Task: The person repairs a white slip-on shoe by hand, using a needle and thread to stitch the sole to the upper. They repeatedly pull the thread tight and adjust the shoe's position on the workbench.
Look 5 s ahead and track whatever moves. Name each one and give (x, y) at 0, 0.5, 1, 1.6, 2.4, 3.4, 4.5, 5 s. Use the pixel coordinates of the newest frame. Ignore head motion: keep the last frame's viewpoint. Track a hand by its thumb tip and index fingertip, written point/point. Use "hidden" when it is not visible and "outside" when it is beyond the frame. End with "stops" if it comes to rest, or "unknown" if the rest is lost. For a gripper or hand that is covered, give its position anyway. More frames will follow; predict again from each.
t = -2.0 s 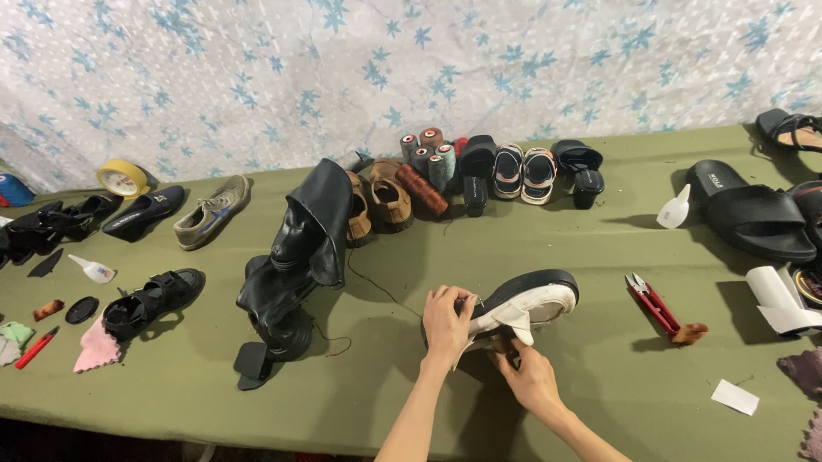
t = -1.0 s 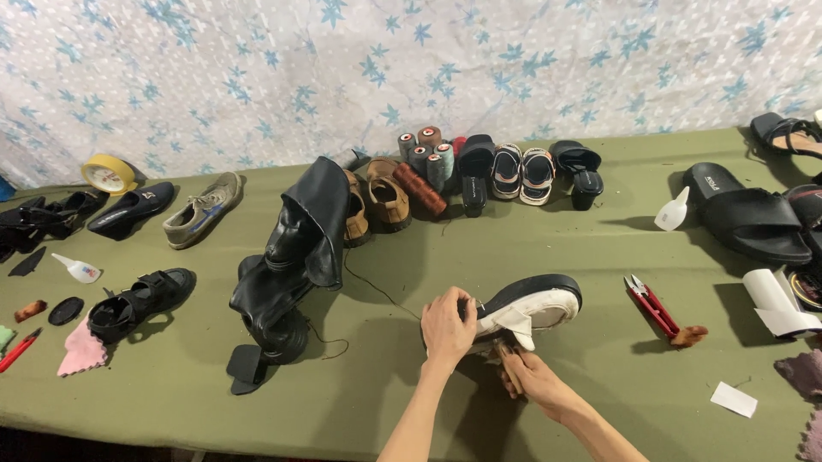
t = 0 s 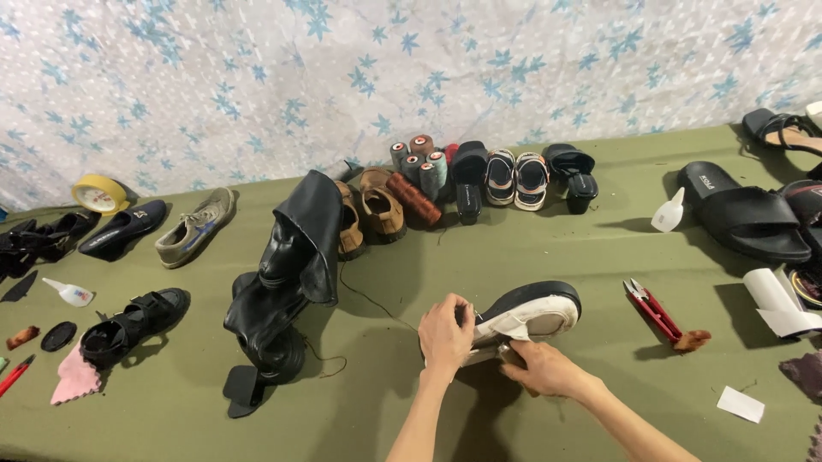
wooden-handled stitching awl: (511, 355) (511, 351) (505, 351) (504, 355) (507, 360) (498, 343) stops
brown stitching thread: (388, 312) (385, 310) (386, 312) (383, 308) (404, 291) (397, 294) stops
left hand: (467, 309)/(464, 315) (467, 308)/(464, 312) (469, 299)/(468, 306) (455, 289)/(453, 303) (485, 334)/(475, 308) (471, 329)/(469, 302) (471, 325)/(470, 307) (473, 321)/(469, 306)
right hand: (503, 367)/(517, 367) (509, 371)/(524, 365) (496, 362)/(515, 369) (500, 363)/(515, 376) (503, 367)/(517, 382) (491, 349)/(507, 368) (495, 357)/(513, 366) (498, 355)/(509, 369)

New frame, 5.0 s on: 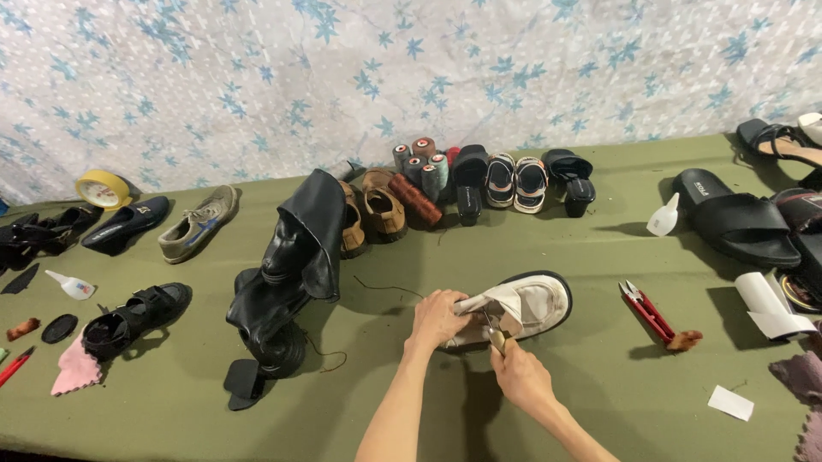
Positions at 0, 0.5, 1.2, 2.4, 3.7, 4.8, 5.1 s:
wooden-handled stitching awl: (496, 338) (496, 339) (498, 339) (503, 339) (505, 343) stops
left hand: (472, 316)/(467, 301) (470, 314)/(468, 302) (468, 314)/(466, 299) (470, 313)/(471, 303) (473, 314)/(471, 303) (484, 301)/(483, 289) (488, 298)/(486, 299)

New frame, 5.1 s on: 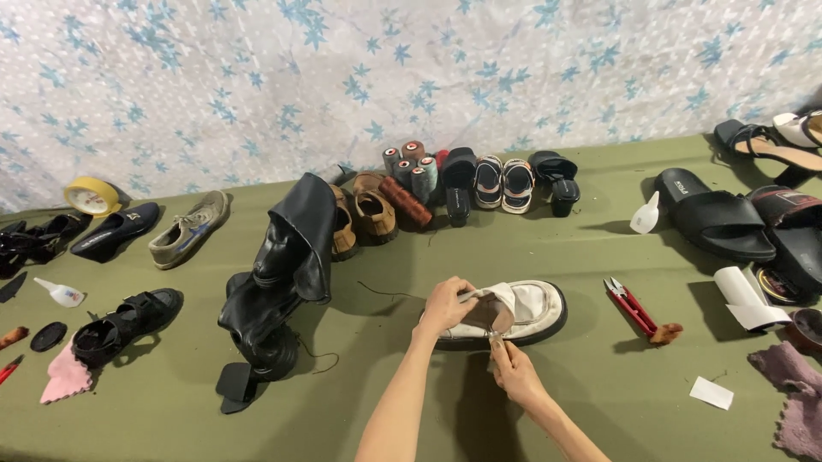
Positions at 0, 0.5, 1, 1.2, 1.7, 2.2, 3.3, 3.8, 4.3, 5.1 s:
wooden-handled stitching awl: (496, 344) (494, 342) (496, 341) (496, 347) (499, 357) (495, 354) (497, 336) (589, 308) (592, 316) (592, 316)
left hand: (476, 297)/(474, 299) (471, 293)/(470, 296) (474, 291)/(472, 292) (473, 292)/(473, 294) (474, 292)/(473, 294) (457, 316)/(467, 313) (473, 312)/(472, 306) stops
right hand: (494, 338)/(497, 362) (491, 340)/(497, 364) (493, 338)/(498, 366) (496, 354)/(511, 375) (498, 358)/(515, 384) (494, 363)/(511, 374) (493, 332)/(492, 361) (583, 324)/(599, 316) (488, 336)/(486, 329) (488, 336)/(492, 333)

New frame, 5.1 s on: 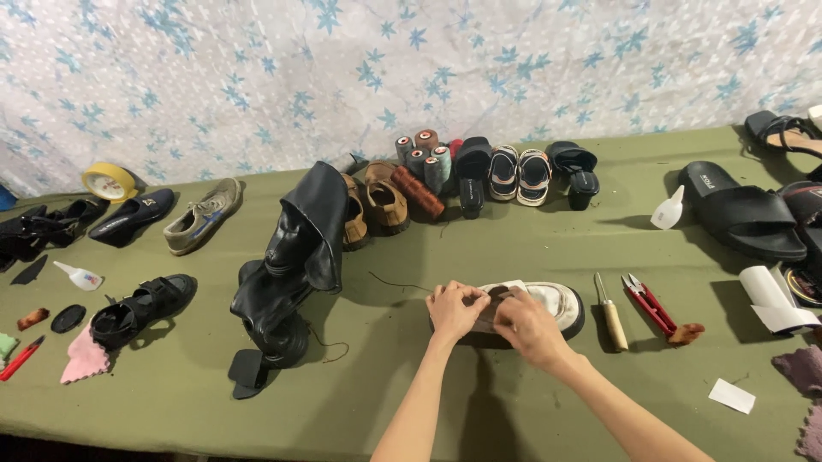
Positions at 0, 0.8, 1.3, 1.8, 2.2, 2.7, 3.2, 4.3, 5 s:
left hand: (486, 300)/(483, 301) (484, 294)/(483, 297) (478, 302)/(483, 299) (482, 302)/(485, 299) (483, 303)/(482, 298) (479, 300)/(480, 299) (462, 292)/(462, 293) (467, 284)/(471, 289) (492, 310)/(485, 315)
right hand: (499, 330)/(503, 327) (501, 304)/(499, 301) (498, 302)/(498, 302) (496, 302)/(495, 299) (493, 300)/(490, 299) (494, 298)/(489, 299) (498, 294)/(489, 300) (491, 327)/(492, 328) (494, 355)/(495, 357)

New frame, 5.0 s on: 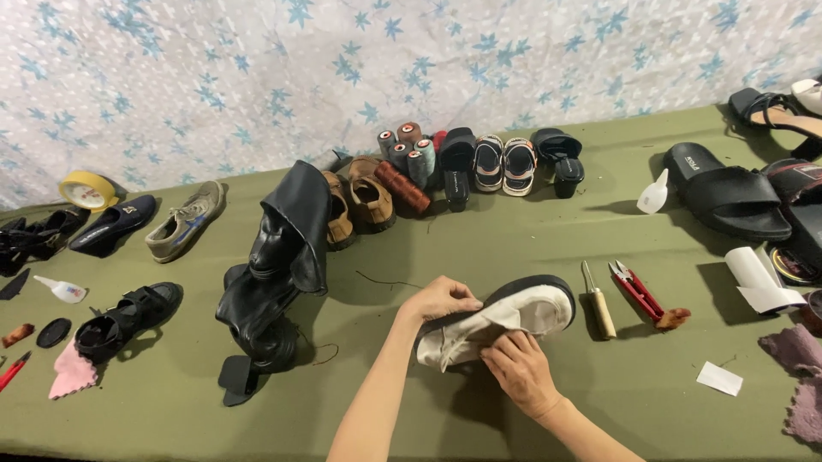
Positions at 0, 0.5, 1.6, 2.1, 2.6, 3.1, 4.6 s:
white slip-on shoe with black sole: (496, 322) (500, 326) (497, 323) (498, 318) (496, 313) (486, 313) (497, 351)
brown stitching thread: (399, 284) (398, 285) (398, 286) (398, 285) (397, 287) (396, 285) (396, 318)
left hand: (481, 306)/(474, 311) (463, 293)/(460, 302) (444, 282)/(451, 290) (436, 272)/(441, 279) (428, 267)/(433, 274) (429, 268)/(431, 268) (376, 327)/(374, 323)
right hand: (484, 352)/(485, 354) (486, 359)/(489, 360) (476, 352)/(483, 358) (464, 357)/(470, 362) (464, 357)/(475, 366) (515, 288)/(496, 257) (555, 341)/(539, 334)

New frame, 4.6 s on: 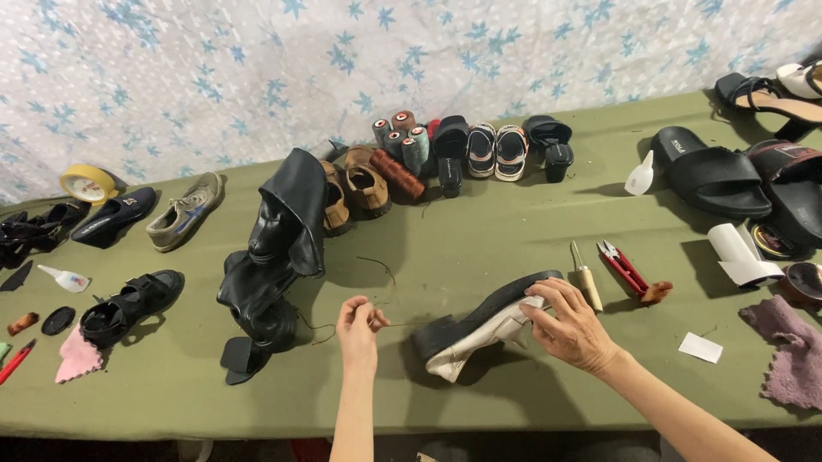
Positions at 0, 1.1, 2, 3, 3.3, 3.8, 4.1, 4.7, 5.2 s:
white slip-on shoe with black sole: (485, 326) (489, 320) (485, 318) (477, 313) (478, 290) stops
brown stitching thread: (389, 298) (352, 309) (356, 301) (356, 301) (356, 301) (362, 291) (362, 289) (362, 285) (366, 295)
left hand: (371, 307)/(368, 303) (460, 321)/(458, 321) (440, 336)/(454, 327) (446, 331)/(453, 318) (449, 303)/(454, 291) (454, 289)/(453, 288) (450, 286)/(450, 290) (454, 285)/(448, 290) (460, 289)/(452, 289)
right hand: (540, 315)/(525, 308) (534, 309)/(520, 299) (524, 306)/(490, 289) (525, 312)/(509, 284) (520, 284)/(508, 260) (529, 280)/(502, 269) (530, 286)/(501, 269) stops

